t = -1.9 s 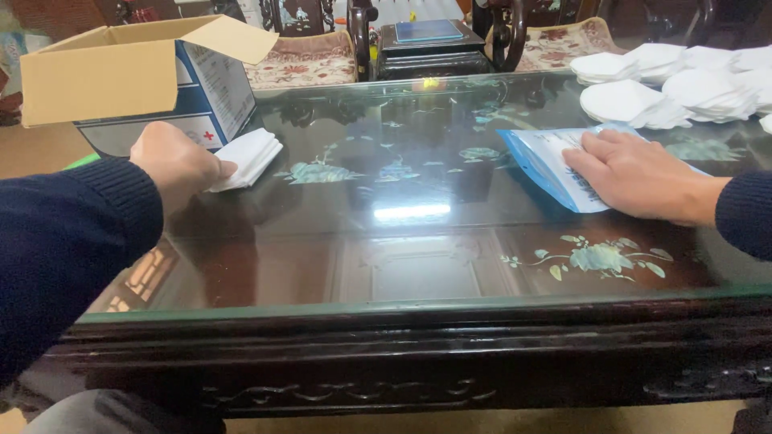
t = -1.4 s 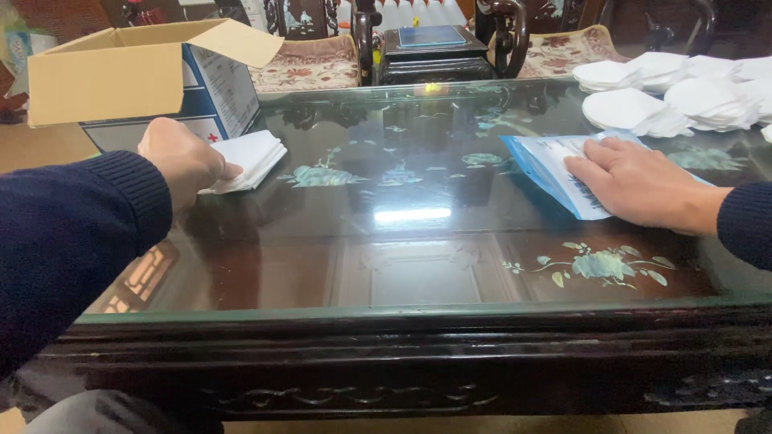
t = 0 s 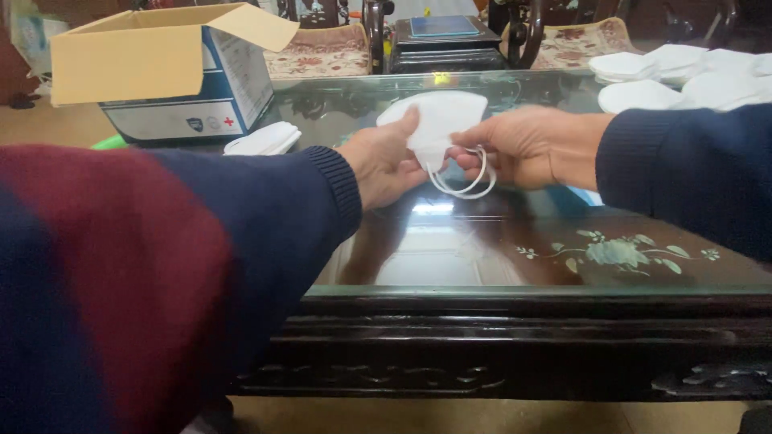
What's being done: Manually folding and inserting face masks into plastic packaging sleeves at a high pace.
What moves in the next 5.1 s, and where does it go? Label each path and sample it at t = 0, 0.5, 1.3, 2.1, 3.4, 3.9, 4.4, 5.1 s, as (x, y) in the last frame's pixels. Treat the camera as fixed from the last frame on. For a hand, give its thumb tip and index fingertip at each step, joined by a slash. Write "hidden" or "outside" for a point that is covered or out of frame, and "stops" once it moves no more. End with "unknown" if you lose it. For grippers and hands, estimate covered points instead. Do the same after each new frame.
blue and white plastic mask pouch: (581, 193) (581, 193) (581, 193) (575, 151) (526, 177) (527, 177) (525, 178) (578, 164)
white folded face mask: (434, 121) (443, 117) (452, 144) (495, 150) hidden hidden hidden hidden
left hand: (424, 119)/(410, 133) (446, 145)/(439, 153) (421, 98)/(444, 122) (478, 148)/(484, 137) (498, 182)/(493, 192) (507, 191)/(498, 192) (491, 186)/(484, 189) (386, 161)/(404, 146)
right hand: (451, 141)/(457, 146) (463, 143)/(465, 145) (475, 144)/(483, 134) (574, 157)/(583, 177) (526, 140)/(537, 167) (522, 151)/(507, 157) (518, 154)/(519, 173) (566, 147)/(584, 174)

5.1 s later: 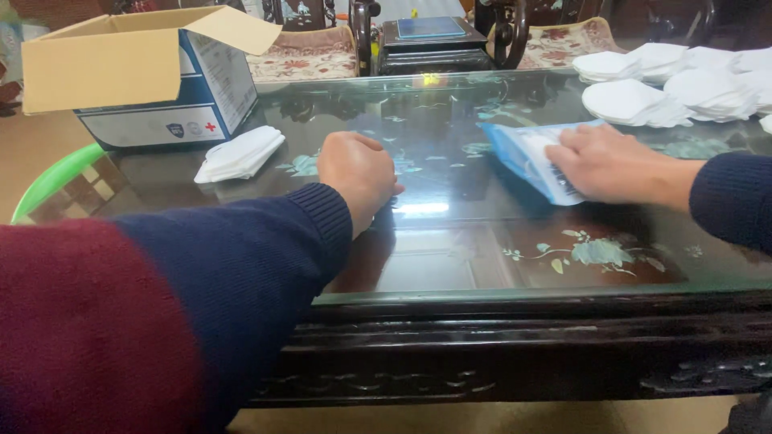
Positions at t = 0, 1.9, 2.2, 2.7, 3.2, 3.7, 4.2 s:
blue and white plastic mask pouch: (557, 160) (570, 158) (569, 158) (562, 187) stops
white folded face mask: (240, 152) (422, 124) (423, 118) (429, 115) (426, 130) (430, 114) (419, 154)
left hand: (368, 162)/(387, 147) (357, 138)/(374, 137) (390, 141)/(393, 145) (399, 130)/(405, 142) (419, 144)/(415, 155) (416, 152)/(420, 160) (354, 119)/(410, 137)
right hand: (547, 144)/(565, 170) (562, 142)/(578, 168) (559, 141)/(587, 152) (436, 114)/(437, 123) (435, 145)/(442, 147) (445, 146)/(451, 142) (446, 149)/(450, 146)

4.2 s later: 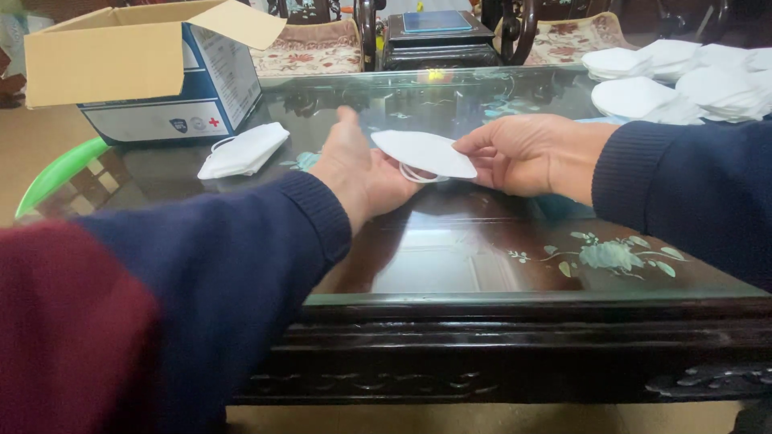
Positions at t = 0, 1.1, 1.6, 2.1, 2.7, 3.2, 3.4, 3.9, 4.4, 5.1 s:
blue and white plastic mask pouch: (594, 121) (561, 148) (539, 157) (503, 171) (516, 172) (517, 174) (514, 172) (517, 175) (510, 174) (585, 161)
white folded face mask: (425, 153) (457, 154) (475, 130) (456, 167) hidden hidden hidden hidden hidden hidden
left hand: (359, 117)/(416, 135) (447, 145)/(451, 135) (474, 129)/(457, 135) (466, 131)/(456, 146) (511, 135)/(485, 149) (468, 171)/(474, 183) (462, 191)/(458, 192) (477, 195)/(471, 188) (416, 157)/(406, 166) (369, 132)/(367, 134)
right hand: (453, 149)/(457, 146) (569, 149)/(569, 166) (524, 136)/(526, 151) (489, 128)/(499, 151) (510, 136)/(505, 163) (513, 142)/(520, 174) (513, 145)/(519, 177) (506, 157)/(490, 159) (497, 163)/(516, 176) (579, 146)/(596, 172)

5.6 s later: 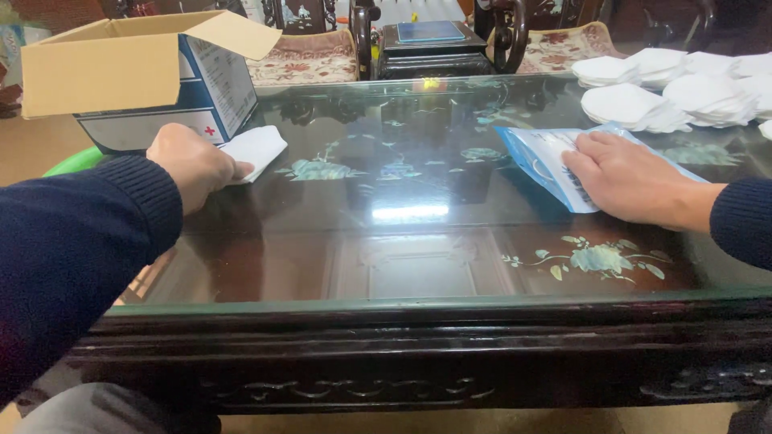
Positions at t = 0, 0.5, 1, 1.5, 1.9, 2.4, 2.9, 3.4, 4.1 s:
blue and white plastic mask pouch: (571, 168) (573, 168) (573, 167) (566, 192) (566, 192) (566, 192) (566, 192) (566, 192) (561, 166)
white folded face mask: (253, 149) (252, 137) (425, 127) (439, 124) (436, 132) (438, 131) (439, 115) (440, 157) (435, 158)
left hand: (254, 172)/(211, 167) (240, 160)/(220, 148) (370, 147)/(383, 138) (406, 143)/(410, 149) (424, 148)/(413, 158) (432, 150)/(436, 164) (422, 154)/(431, 161) (409, 115)/(422, 136) (421, 156)/(424, 142)
right hand: (566, 153)/(586, 179) (567, 152)/(590, 180) (566, 151)/(587, 177) (495, 88)/(501, 101) (442, 154)/(451, 154) (449, 153)/(456, 153) (461, 142)/(460, 148) (454, 154)/(463, 147) (530, 156)/(557, 143)

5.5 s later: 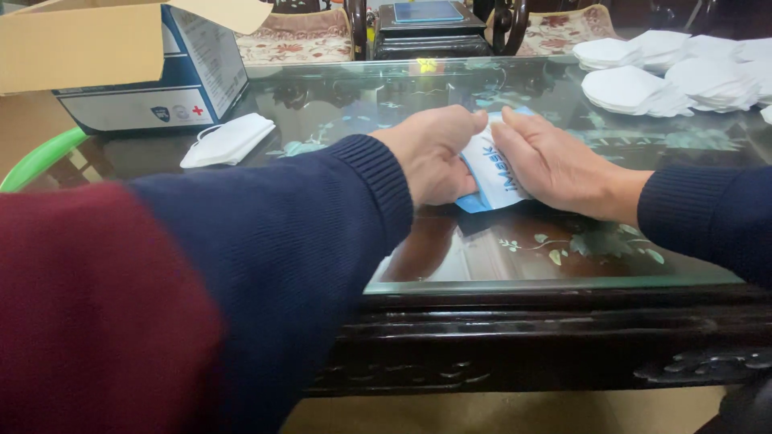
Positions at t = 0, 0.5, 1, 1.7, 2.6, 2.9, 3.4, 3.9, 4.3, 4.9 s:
blue and white plastic mask pouch: (502, 162) (510, 163) (508, 162) (506, 163) (559, 147) (560, 148) (565, 146) stops
white folded face mask: (229, 140) (229, 140) (229, 140) (229, 140) (229, 140) (229, 140) (229, 140) (229, 140) (231, 127) (428, 68)
left hand: (492, 107)/(486, 137) (476, 174)/(464, 168) (438, 181)/(438, 185) (449, 192)/(445, 190) (363, 139)/(368, 139) (363, 141)/(368, 139) (363, 146)/(370, 143) (209, 132)/(194, 135) (237, 159)/(190, 156) (392, 71)/(372, 78)
right hand: (491, 122)/(491, 144) (502, 128)/(487, 129) (498, 128)/(491, 139) (496, 135)/(476, 135) (558, 132)/(583, 156) (564, 129)/(583, 158) stops

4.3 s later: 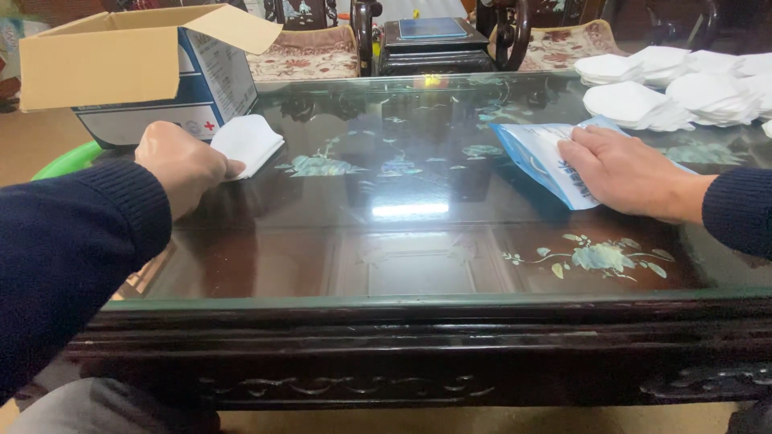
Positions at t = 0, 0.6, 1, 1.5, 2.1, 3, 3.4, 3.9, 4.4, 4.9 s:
blue and white plastic mask pouch: (564, 163) (567, 161) (568, 162) (565, 190) (565, 190) (565, 190) (565, 190) (568, 151) (522, 149) (489, 162)
white folded face mask: (245, 142) (428, 87) (444, 125) (437, 130) (428, 117) (430, 154) (429, 155) (433, 156) (468, 155) (449, 158)
left hand: (246, 171)/(201, 168) (396, 87)/(376, 94) (412, 139)/(407, 146) (411, 127)/(420, 138) (424, 150)/(426, 158) (426, 142)/(418, 148) (418, 149)/(420, 148) (417, 152)/(419, 145) (460, 153)/(462, 149) (453, 120)/(452, 145)
right hand: (563, 144)/(581, 172) (563, 141)/(583, 172) (556, 144)/(587, 124) (450, 143)/(454, 144) (442, 147)/(449, 150) (447, 144)/(458, 143) (562, 109)/(568, 102) (546, 165)/(552, 174) (524, 124)/(526, 139) (487, 125)/(500, 157)

